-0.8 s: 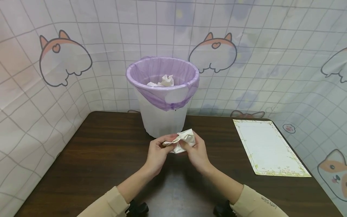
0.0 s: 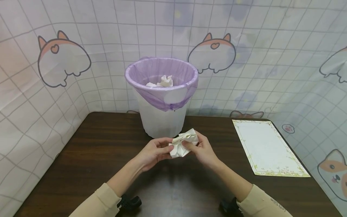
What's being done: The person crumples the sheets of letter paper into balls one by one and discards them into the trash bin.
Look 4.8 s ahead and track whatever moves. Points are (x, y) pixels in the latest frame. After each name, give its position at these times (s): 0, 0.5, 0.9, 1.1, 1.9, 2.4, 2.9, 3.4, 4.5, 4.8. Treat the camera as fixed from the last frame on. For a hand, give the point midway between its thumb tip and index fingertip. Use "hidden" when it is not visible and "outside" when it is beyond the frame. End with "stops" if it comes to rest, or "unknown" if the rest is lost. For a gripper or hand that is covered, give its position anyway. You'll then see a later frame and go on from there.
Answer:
crumpled floral letter paper: (183, 143) (181, 144) (178, 144) (180, 142) (178, 141) (180, 139) (180, 143) (179, 144) (177, 144) (175, 142)
left hand: (175, 143) (178, 143) (177, 144) (175, 143) (175, 139) (172, 134) (176, 138) (177, 141) (178, 141) (176, 137)

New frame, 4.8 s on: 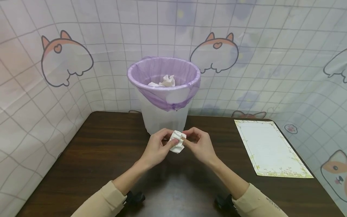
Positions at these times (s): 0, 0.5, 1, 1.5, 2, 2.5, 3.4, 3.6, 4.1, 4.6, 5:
crumpled floral letter paper: (177, 142) (177, 135) (178, 140) (178, 139) (176, 132) (181, 131) (188, 133) (189, 133) (192, 132) (197, 126) (204, 111)
left hand: (178, 137) (177, 133) (179, 135) (178, 133) (174, 128) (178, 129) (159, 116) (144, 102) (130, 79) (134, 78) (135, 79)
right hand: (181, 137) (180, 133) (180, 136) (180, 135) (178, 133) (182, 130) (187, 130) (189, 131) (191, 130) (196, 125) (203, 110)

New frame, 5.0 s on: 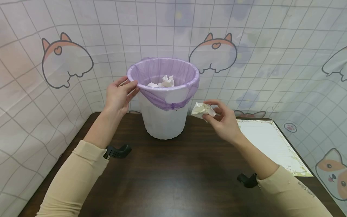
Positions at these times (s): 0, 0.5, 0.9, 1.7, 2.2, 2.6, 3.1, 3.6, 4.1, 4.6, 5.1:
crumpled floral letter paper: (203, 110) (204, 80) (188, 64) hidden hidden hidden hidden hidden hidden hidden hidden
floral-bordered letter paper sheet: (269, 146) (269, 146) (269, 146) (269, 146) (269, 146) (269, 146) (269, 146) (268, 147) (265, 147) (255, 156) (243, 163)
left hand: (134, 80) (134, 80) (134, 80) (134, 80) (135, 80) (135, 80) (135, 80) (130, 82) (139, 111) (155, 131) (165, 146)
right hand: (202, 110) (203, 81) (191, 66) (182, 67) (208, 81) (225, 104) (246, 125) (254, 134) (252, 138) (248, 141) (243, 143)

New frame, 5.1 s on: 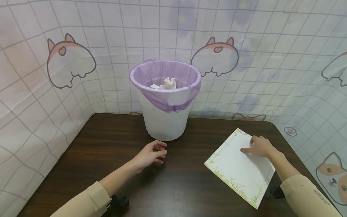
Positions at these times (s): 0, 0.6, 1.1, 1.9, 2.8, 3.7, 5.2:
floral-bordered letter paper sheet: (244, 166) (230, 165) (218, 167) (207, 168) (198, 168) (192, 168) (188, 167)
left hand: (167, 147) (172, 154) (175, 153) (173, 149) (171, 153) (160, 153) (155, 154)
right hand: (243, 145) (240, 145) (230, 148) (217, 148) (211, 148) (214, 140) (212, 148)

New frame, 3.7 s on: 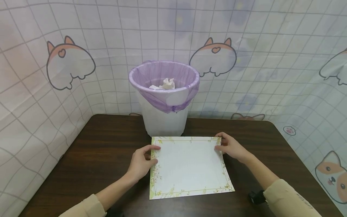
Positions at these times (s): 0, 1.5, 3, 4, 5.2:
floral-bordered letter paper sheet: (189, 166) (186, 166) (182, 170) (188, 171) (182, 168)
left hand: (159, 153) (154, 154) (164, 149) (179, 154) (175, 148)
right hand: (213, 140) (211, 147) (191, 159) (188, 158) (187, 156)

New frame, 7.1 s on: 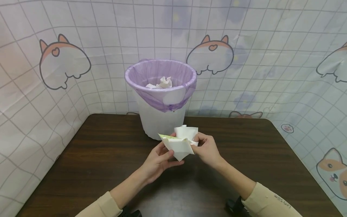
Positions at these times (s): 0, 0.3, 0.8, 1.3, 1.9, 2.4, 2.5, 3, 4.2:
floral-bordered letter paper sheet: (181, 142) (179, 143) (177, 145) (172, 142) (175, 143) (179, 142) (178, 142) (180, 146) (181, 151)
left hand: (175, 140) (174, 138) (175, 139) (171, 135) (173, 139) (177, 141) (177, 141) (178, 144) (180, 147)
right hand: (190, 145) (189, 147) (184, 149) (180, 151) (178, 143) (182, 141) (181, 141) (185, 144) (183, 142)

